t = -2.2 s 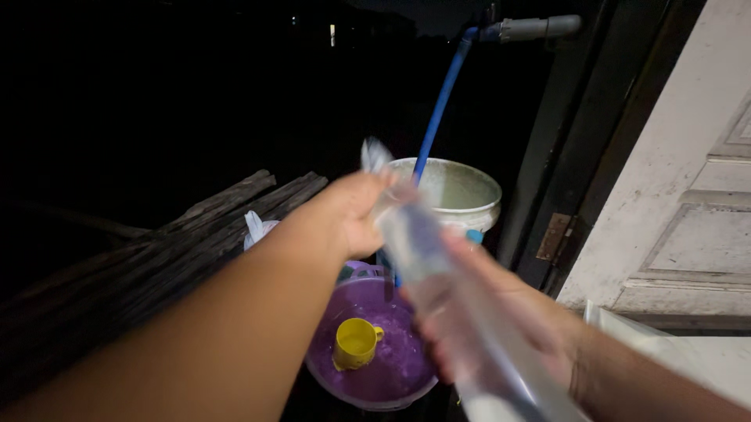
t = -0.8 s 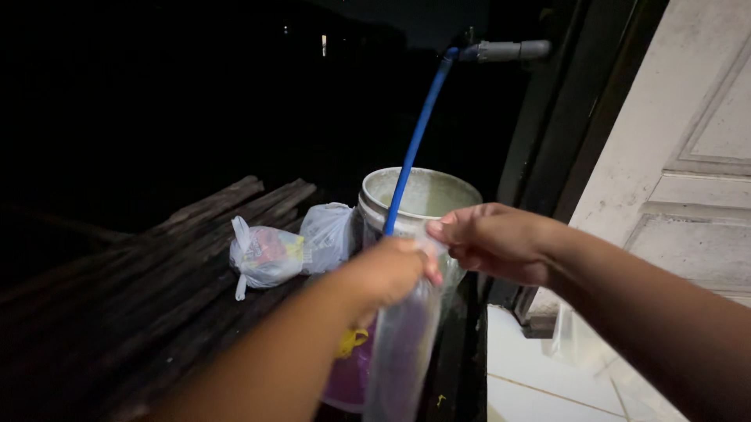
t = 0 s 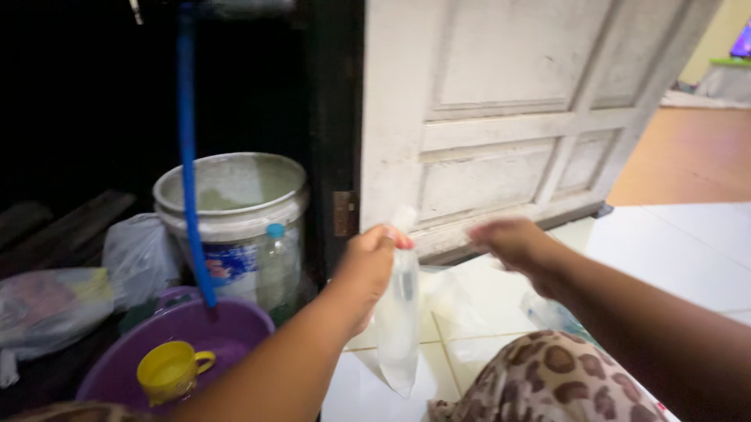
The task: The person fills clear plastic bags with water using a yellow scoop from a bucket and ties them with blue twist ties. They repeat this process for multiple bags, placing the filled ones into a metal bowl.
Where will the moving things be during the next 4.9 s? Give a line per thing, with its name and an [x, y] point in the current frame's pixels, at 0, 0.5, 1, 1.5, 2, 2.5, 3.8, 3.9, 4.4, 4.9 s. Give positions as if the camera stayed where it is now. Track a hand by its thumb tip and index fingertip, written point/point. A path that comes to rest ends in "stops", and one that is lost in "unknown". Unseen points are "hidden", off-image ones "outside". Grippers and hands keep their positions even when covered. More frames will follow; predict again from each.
water-filled clear plastic bag: [399, 314] [420, 314] [414, 307] [422, 304] [419, 304] [416, 312] [413, 319] [414, 319] [484, 237] [492, 240]
plastic bag of blue and green twist ties: [554, 314] [605, 294] [579, 294] [615, 363] [615, 363] [615, 363] [615, 363] [615, 363] [615, 363] hidden
blue twist tie: hidden [605, 290] [605, 290] [605, 290] [605, 290] [539, 274] [420, 240] [422, 239] hidden hidden
left hand: [394, 228]/[410, 244] [428, 227]/[442, 239] [412, 218]/[423, 234] [417, 220]/[430, 238] [415, 216]/[426, 234] [416, 232]/[426, 254] [417, 246]/[426, 254] [414, 235]/[423, 249] [523, 176]/[512, 190] [324, 85]/[318, 96]
right hand: [472, 234]/[469, 237] [561, 318]/[544, 292] [637, 311]/[632, 307] [551, 332]/[538, 296] [570, 335]/[580, 330] [514, 284]/[516, 297] [460, 263]/[440, 264] [458, 268]/[444, 270] [431, 255]/[426, 245] [407, 134]/[402, 148]

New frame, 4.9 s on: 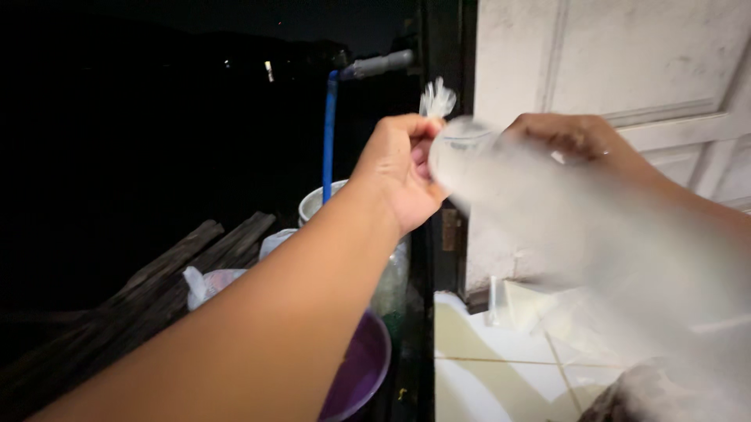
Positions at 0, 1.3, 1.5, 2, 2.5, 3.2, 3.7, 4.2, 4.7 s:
water-filled clear plastic bag: [598, 246] [564, 218] [417, 264] [692, 32] [491, 318] [483, 347] [471, 363] [465, 342] [467, 347]
blue twist tie: hidden hidden [452, 102] [528, 33] [484, 275] hidden hidden [430, 296] [410, 316]
left hand: [439, 122]/[435, 131] [373, 95]/[363, 111] [398, 76]/[390, 91] outside [447, 227]/[442, 234] [510, 258]/[508, 283] [515, 298]/[510, 321] [466, 240]/[474, 269] [478, 276]/[474, 273]
right hand: [510, 155]/[505, 166] [392, 184]/[393, 189] [483, 125]/[454, 129] [491, 87]/[491, 90] [473, 269]/[473, 278] [531, 268]/[524, 271] [500, 267]/[492, 280] [507, 270]/[496, 263] [494, 271]/[489, 269]

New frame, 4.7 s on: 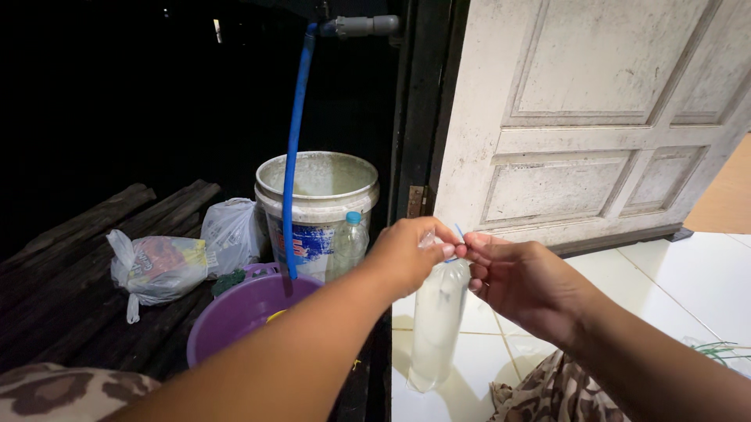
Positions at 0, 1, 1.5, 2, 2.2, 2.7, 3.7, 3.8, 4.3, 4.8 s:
blue twist tie: [455, 249] [460, 251] [463, 243] [460, 250] [459, 251] [454, 239] [443, 238] [445, 233] [451, 237] [469, 232]
left hand: [456, 249]/[450, 246] [454, 250]/[444, 247] [455, 244]/[450, 241] [455, 240]/[448, 235] [459, 241]/[452, 235] [446, 228]/[440, 220] [427, 232]/[429, 215] [440, 212]/[436, 211] [459, 209]/[449, 208] [471, 251]/[457, 249]
right hand: [473, 244]/[467, 242] [473, 259]/[474, 264] [479, 244]/[476, 245] [465, 247]/[464, 253] [469, 250]/[469, 260] [467, 241]/[463, 244] [470, 234]/[452, 245] [468, 236]/[452, 245] [464, 231]/[461, 236] [477, 230]/[478, 233]

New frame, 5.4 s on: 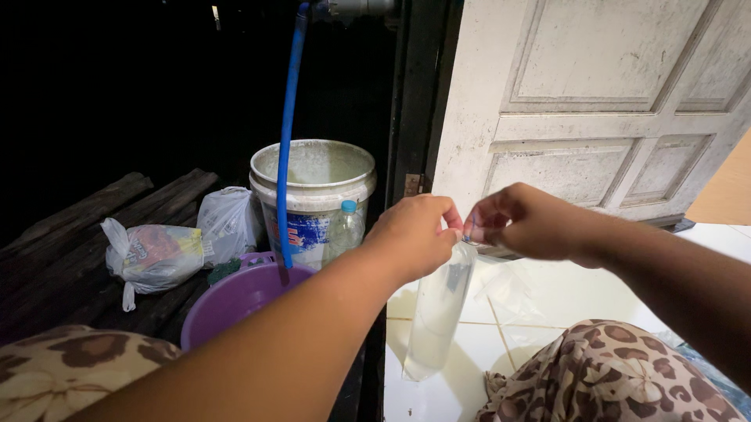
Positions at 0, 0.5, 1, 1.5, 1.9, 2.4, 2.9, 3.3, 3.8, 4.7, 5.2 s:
blue twist tie: [465, 238] [459, 229] [426, 237] [435, 233] [459, 225] [462, 221] [426, 233] [431, 216] [454, 229] [461, 226] [444, 239]
left hand: [454, 237]/[451, 233] [451, 217]/[445, 208] [423, 216]/[415, 218] [454, 207]/[426, 189] [456, 228]/[451, 229] [455, 227]/[446, 218] [408, 228]/[404, 216] [427, 204]/[423, 206] [464, 214]/[429, 208] [452, 237]/[446, 227] [406, 243]/[409, 242]
right hand: [473, 238]/[480, 245] [474, 227]/[475, 229] [446, 230]/[442, 234] [451, 208]/[453, 218] [468, 224]/[468, 228] [468, 225]/[469, 235] [443, 249]/[452, 255] [446, 229]/[438, 222] [455, 216]/[462, 219] [465, 231]/[463, 238] [467, 250]/[477, 252]

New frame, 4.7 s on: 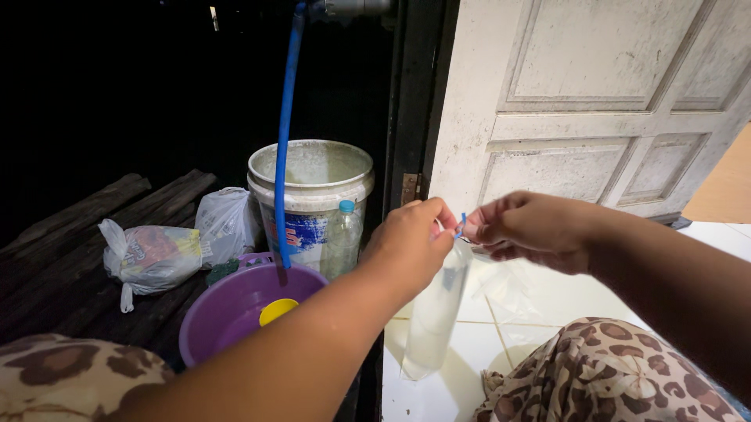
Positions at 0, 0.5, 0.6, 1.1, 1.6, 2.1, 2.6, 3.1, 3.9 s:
water-filled clear plastic bag: [435, 308] [433, 305] [432, 303] [447, 296] outside outside outside outside hidden
blue twist tie: [461, 226] [444, 239] [444, 237] [468, 220] outside outside hidden hidden hidden
left hand: [453, 237]/[447, 227] [406, 244]/[410, 243] [407, 245]/[409, 245] [434, 267]/[441, 243] outside outside outside outside [413, 234]/[414, 231]
right hand: [466, 231]/[464, 238] [468, 250]/[478, 252] [472, 257]/[472, 251] [440, 260]/[468, 227] outside outside outside outside [491, 337]/[507, 324]

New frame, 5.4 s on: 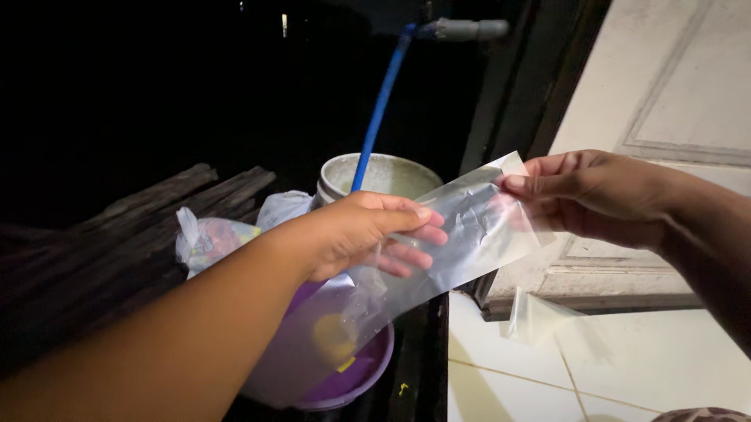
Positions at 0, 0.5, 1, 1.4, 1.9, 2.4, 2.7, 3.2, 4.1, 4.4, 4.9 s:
second clear plastic bag: [422, 258] [358, 254] [350, 291] [320, 258] [296, 276] [317, 276] [331, 324] [347, 340] [352, 348] [356, 350] [340, 289]
left hand: [426, 215]/[439, 226] [361, 205]/[353, 186] [370, 230]/[365, 225] [305, 222]/[313, 221] [302, 226]/[289, 238] [325, 254]/[330, 258] [339, 293]/[338, 296] [348, 302]/[348, 304] [349, 305]/[350, 303] [348, 306]/[349, 306] [336, 235]/[336, 234]
right hand: [513, 181]/[508, 202] [437, 190]/[438, 201] [365, 211]/[374, 232] [400, 93]/[426, 27] [388, 78]/[399, 9] [350, 200]/[347, 211] [351, 288]/[360, 282] [372, 297]/[366, 302] [369, 302]/[364, 297] [373, 302]/[367, 297] [355, 232]/[353, 233]

